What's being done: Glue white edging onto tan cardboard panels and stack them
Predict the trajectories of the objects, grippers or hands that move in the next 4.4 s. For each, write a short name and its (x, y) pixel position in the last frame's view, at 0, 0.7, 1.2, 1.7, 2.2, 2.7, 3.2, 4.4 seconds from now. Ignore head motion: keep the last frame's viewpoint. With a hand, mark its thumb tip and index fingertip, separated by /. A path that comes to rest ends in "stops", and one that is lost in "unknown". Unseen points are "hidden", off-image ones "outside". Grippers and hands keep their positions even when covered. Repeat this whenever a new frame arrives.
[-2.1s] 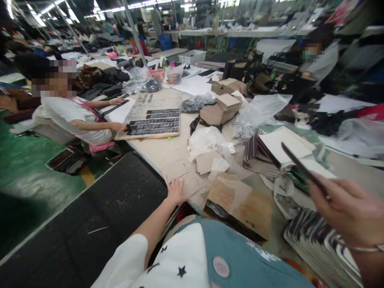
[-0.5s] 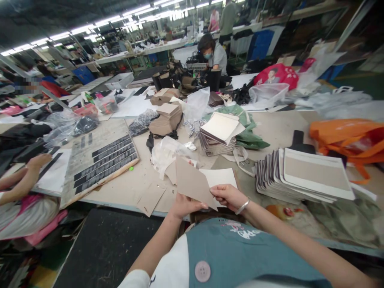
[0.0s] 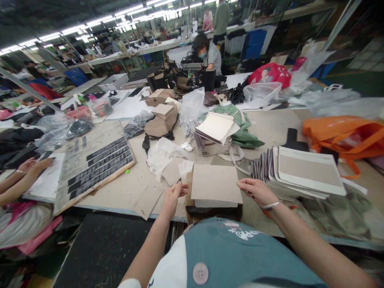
left hand: (182, 183)/(187, 185) (196, 183)/(194, 188) (196, 184)/(195, 189) (196, 183)/(195, 187) stops
right hand: (238, 185)/(239, 187) (232, 184)/(232, 187) (231, 183)/(233, 187) (232, 182)/(233, 188) (231, 183)/(232, 187) (232, 184)/(233, 188) (233, 182)/(233, 184) (214, 194)/(213, 178)

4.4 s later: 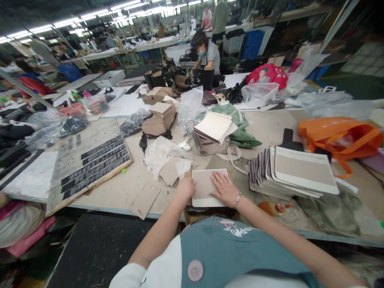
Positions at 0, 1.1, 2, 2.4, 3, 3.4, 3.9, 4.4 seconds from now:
amber glue bottle with red nozzle: (272, 209) (272, 209) (273, 208) (253, 202) (218, 189) (210, 185) (210, 185) (242, 188)
left hand: (193, 183)/(191, 185) (212, 195)/(205, 177) (212, 210)/(213, 191) (205, 206)/(213, 195) (208, 208)/(213, 194) (208, 207)/(213, 194) (208, 207)/(213, 193) (209, 210)/(213, 195)
right hand: (211, 193)/(211, 178) (219, 190)/(220, 175) (264, 212)/(275, 205) unknown

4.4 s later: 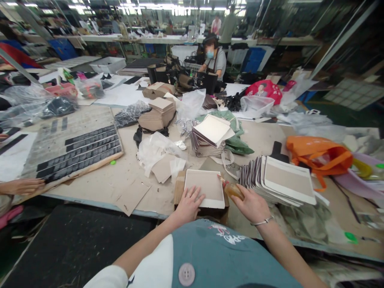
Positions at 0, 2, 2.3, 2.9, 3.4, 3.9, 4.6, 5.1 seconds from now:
amber glue bottle with red nozzle: (234, 191) (263, 212) stops
white edging strip: hidden (163, 164) (192, 184) (203, 186) (204, 175) stops
left hand: (199, 211)/(205, 196) (164, 169)/(162, 167) (196, 187)/(194, 187) (192, 186)/(191, 188) (191, 174)/(189, 176) (190, 173)/(187, 167) (191, 192)/(188, 182) (191, 192)/(189, 181)

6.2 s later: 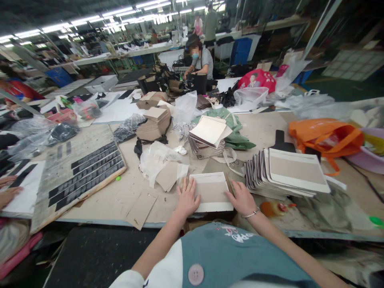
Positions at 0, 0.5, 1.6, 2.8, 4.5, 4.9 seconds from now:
white backing panel: (212, 205) (212, 205) (293, 178) stops
tan cardboard panel: (211, 192) (213, 192) (292, 176) stops
white edging strip: (207, 178) (208, 178) (288, 162) stops
white backing panel: (208, 130) (208, 130) (208, 130) (209, 189) (222, 218) (222, 218)
tan cardboard panel: (141, 210) (141, 210) (141, 210) (141, 210) (198, 179) (221, 176)
right hand: (227, 191)/(231, 179) (230, 196)/(229, 188) (240, 157)/(241, 148) (220, 207)/(215, 204) (220, 190)/(221, 195) (247, 186)/(248, 190)

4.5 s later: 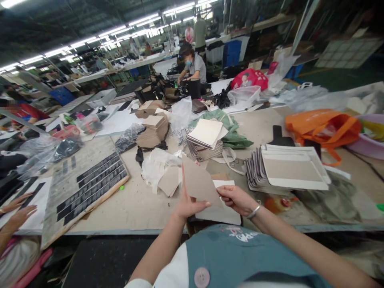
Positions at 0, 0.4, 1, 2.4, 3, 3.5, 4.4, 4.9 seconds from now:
tan cardboard panel: (199, 182) (221, 177) (216, 193) (213, 199) stops
left hand: (211, 204)/(205, 182) (207, 195)/(202, 184) (190, 200)/(193, 199) (193, 197)/(194, 204) (192, 198)/(193, 203) stops
right hand: (218, 190)/(221, 195) (245, 183)/(247, 188) (237, 192)/(238, 196) (230, 194)/(234, 200) stops

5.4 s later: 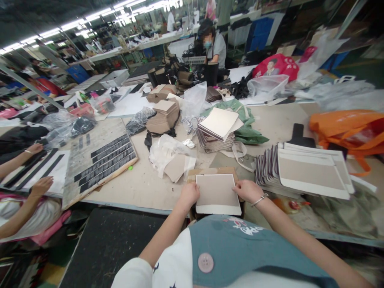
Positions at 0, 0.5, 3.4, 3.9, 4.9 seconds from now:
amber glue bottle with red nozzle: (289, 206) (289, 206) (266, 207) (216, 186) (238, 184)
left hand: (197, 186)/(195, 190) (198, 186)/(194, 188) (209, 209)/(215, 196) stops
right hand: (234, 187)/(237, 193) (234, 188)/(238, 193) (263, 214)/(270, 198) (222, 191)/(217, 179) (240, 189)/(240, 179)

